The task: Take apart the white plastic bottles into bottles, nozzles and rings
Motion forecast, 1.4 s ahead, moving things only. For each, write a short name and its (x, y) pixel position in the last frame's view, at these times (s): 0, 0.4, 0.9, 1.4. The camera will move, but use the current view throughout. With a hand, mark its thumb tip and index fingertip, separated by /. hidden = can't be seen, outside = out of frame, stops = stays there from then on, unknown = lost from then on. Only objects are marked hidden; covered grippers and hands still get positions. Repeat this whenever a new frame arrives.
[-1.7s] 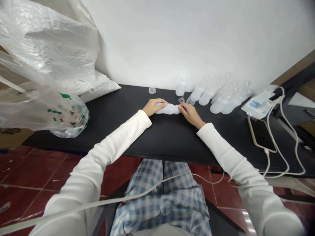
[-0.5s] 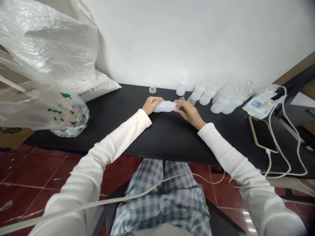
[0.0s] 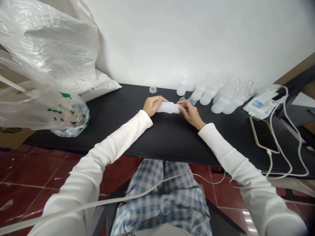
white plastic bottle: (168, 108) (169, 102) (174, 105) (173, 105)
left hand: (164, 97)/(168, 103) (171, 109)/(171, 97) (172, 109)/(175, 99) (175, 112)/(173, 103)
right hand: (179, 108)/(177, 103) (179, 107)/(181, 98) (185, 101)/(185, 111) (179, 107)/(183, 100)

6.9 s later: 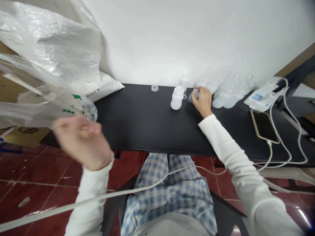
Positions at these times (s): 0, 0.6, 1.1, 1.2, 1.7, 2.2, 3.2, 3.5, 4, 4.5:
white plastic bottle: (177, 98) (176, 96) (173, 100) (171, 99) (169, 98) (164, 102) (168, 97) (166, 98) (168, 102) (167, 102)
clear bottle cap: (194, 95) (193, 93) (193, 94) (193, 95) (183, 97) (180, 102) (185, 97) (183, 99) (181, 102) (181, 103)
left hand: (107, 113)/(101, 112) (181, 106)/(175, 94) (168, 105)/(172, 95) (166, 104)/(169, 94) (170, 104)/(167, 94) (162, 89)/(160, 99) (170, 97)/(164, 92) (167, 94)/(163, 92) (162, 90)/(162, 98) (161, 90)/(161, 97)
right hand: (193, 92)/(195, 89) (200, 90)/(197, 84) (201, 90)/(196, 88) (200, 90)/(195, 89) (187, 96)/(188, 94) (178, 107)/(185, 101) (182, 101)/(180, 92) (180, 102)/(179, 96) (181, 105)/(176, 103) (182, 106)/(176, 102)

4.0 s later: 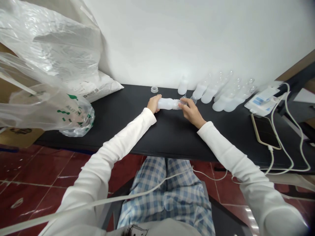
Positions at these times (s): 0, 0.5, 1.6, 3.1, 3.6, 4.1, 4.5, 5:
clear bottle cap: (181, 104) (180, 105) (181, 106) (184, 104) (186, 109) (181, 111) (185, 107) (183, 110)
left hand: (162, 92)/(161, 99) (161, 92)/(161, 99) (161, 93)/(163, 98) (162, 94)/(165, 99) (166, 100)/(166, 102) (164, 93)/(165, 102) stops
right hand: (180, 107)/(176, 105) (181, 109)/(175, 104) (174, 111)/(177, 101) (182, 100)/(182, 101) (182, 99)/(185, 107) (174, 111)/(176, 104) (181, 103)/(184, 104) (180, 101)/(184, 105)

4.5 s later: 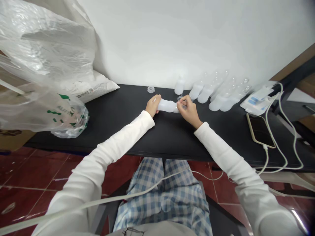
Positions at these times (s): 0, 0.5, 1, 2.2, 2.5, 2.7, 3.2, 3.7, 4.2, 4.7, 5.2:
white plastic bottle: (167, 106) (167, 107) (170, 106) (178, 105) (179, 104) (185, 104) (203, 100) (207, 95) (205, 97) stops
clear bottle cap: (181, 107) (180, 109) (183, 109) (183, 95) (184, 95) (189, 94) (211, 88) (215, 83) (213, 85) stops
left hand: (162, 93)/(161, 102) (161, 94)/(163, 102) (165, 98)/(164, 99) (177, 118)/(176, 111) (177, 119)/(176, 110) (174, 117)/(176, 111) (173, 116)/(175, 111) (173, 116)/(176, 111) (173, 116)/(176, 111) (161, 102)/(161, 96) (155, 96)/(154, 90)
right hand: (177, 103)/(181, 103) (177, 101)/(180, 105) (178, 99)/(180, 106) (172, 104)/(179, 94) (174, 104)/(183, 93) (178, 103)/(191, 91) (197, 100)/(214, 91) (202, 95)/(219, 85) (203, 93)/(224, 83) (180, 103)/(177, 98) (176, 103)/(177, 98)

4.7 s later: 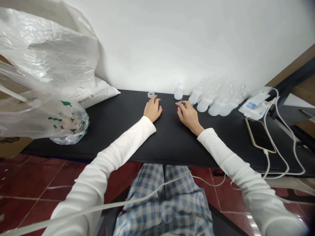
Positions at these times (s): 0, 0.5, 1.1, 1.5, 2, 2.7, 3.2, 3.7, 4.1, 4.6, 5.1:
white plastic ring: (151, 94) (153, 96) (168, 107) (170, 109) (172, 108) stops
clear nozzle: (179, 103) (179, 104) (174, 107) stops
left hand: (161, 107)/(161, 101) (155, 101)/(154, 95) (165, 101)/(165, 105) (169, 102)/(170, 106) (174, 111)/(171, 106) (173, 111)/(168, 107) (174, 110)/(169, 107) (175, 109)/(170, 107) stops
right hand: (179, 108)/(177, 104) (176, 108)/(176, 103) (172, 108)/(169, 106) (171, 109)/(170, 106) (173, 107)/(174, 104) (170, 111)/(175, 107) (171, 110)/(174, 107) (172, 110)/(174, 107) stops

